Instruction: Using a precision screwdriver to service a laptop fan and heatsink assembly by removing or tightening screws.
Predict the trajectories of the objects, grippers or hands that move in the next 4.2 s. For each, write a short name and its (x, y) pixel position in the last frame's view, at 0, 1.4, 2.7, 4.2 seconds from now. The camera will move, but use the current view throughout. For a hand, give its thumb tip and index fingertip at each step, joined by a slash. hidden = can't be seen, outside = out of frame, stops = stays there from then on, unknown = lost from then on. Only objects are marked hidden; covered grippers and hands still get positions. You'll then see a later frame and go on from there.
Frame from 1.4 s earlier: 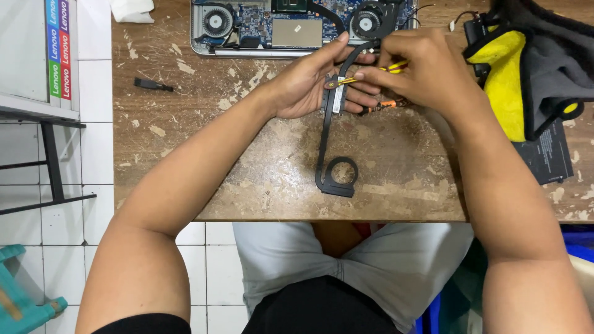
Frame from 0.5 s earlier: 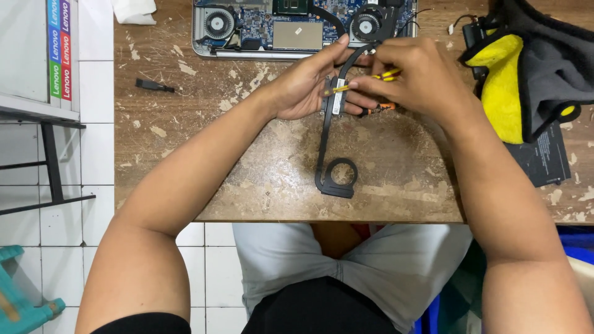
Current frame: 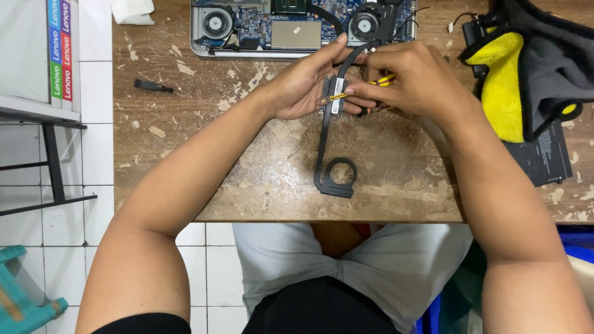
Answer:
yellow-handled precision tool: (358, 89) (364, 79) (361, 84) (363, 76)

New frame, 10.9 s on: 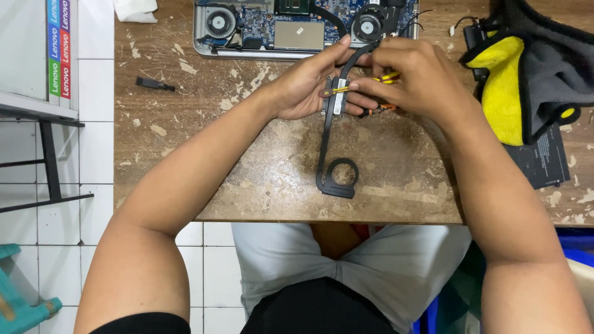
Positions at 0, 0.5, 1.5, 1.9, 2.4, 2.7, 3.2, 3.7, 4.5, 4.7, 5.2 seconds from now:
right hand: (354, 84)/(382, 80) (355, 80)/(394, 76) (351, 85)/(377, 69) (351, 86)/(378, 72) (351, 77)/(388, 71) (350, 83)/(377, 71) (351, 83)/(382, 75) (348, 91)/(377, 81) (349, 94)/(374, 81) (350, 85)/(378, 74) (350, 87)/(382, 78)

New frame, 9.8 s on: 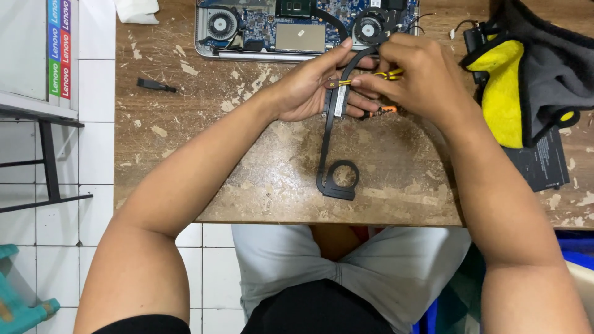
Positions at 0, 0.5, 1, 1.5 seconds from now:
right hand: (354, 83)/(387, 77) (356, 77)/(390, 73) (359, 69)/(393, 68) (357, 74)/(389, 73)

